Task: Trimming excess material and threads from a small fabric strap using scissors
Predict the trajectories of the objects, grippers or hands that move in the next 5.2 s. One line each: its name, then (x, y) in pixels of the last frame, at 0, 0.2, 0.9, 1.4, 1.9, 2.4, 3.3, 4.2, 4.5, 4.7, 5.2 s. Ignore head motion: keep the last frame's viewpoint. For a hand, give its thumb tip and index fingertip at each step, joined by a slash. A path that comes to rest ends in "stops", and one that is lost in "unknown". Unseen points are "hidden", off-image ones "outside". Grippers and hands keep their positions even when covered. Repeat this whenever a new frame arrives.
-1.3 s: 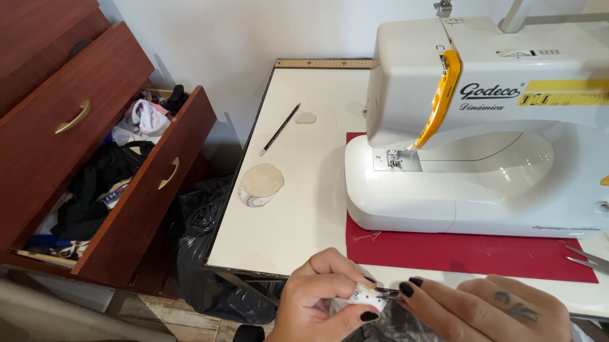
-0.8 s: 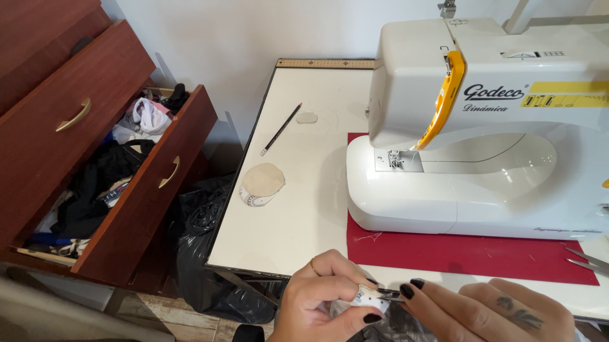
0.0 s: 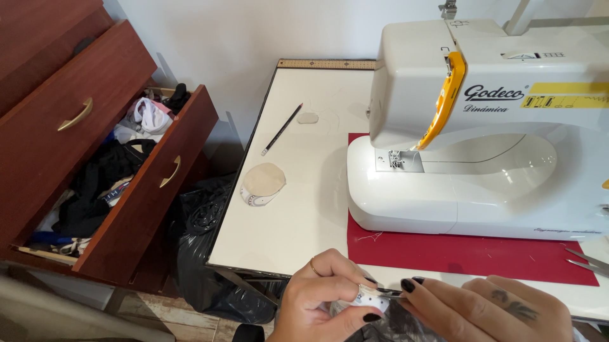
small white patterned fabric strap: (369, 299) (372, 301) (370, 302) (373, 304) (374, 309) (374, 311) (376, 304) (377, 306) (378, 304) stops
small metal scissors with blue handle: (397, 294) (401, 294) (398, 297) (396, 296) (398, 303) (398, 303) (425, 283) (395, 298) (397, 296) stops
left hand: (379, 310)/(363, 310) (382, 312)/(369, 310) (380, 312)/(366, 310) (383, 315)/(373, 310) (382, 320)/(369, 316) (382, 318)/(370, 314) (385, 315)/(372, 310) (382, 314)/(368, 309) (385, 314)/(372, 308) (387, 314)/(374, 312) (388, 312)/(377, 311)
right hand: (415, 303)/(410, 292) (432, 291)/(408, 292) (416, 305)/(415, 298) (433, 312)/(412, 301) (427, 326)/(411, 303) (437, 319)/(412, 304) (391, 288)/(392, 296) (421, 310)/(406, 292) (421, 305)/(411, 291) (428, 310)/(412, 292) (425, 316)/(413, 291)

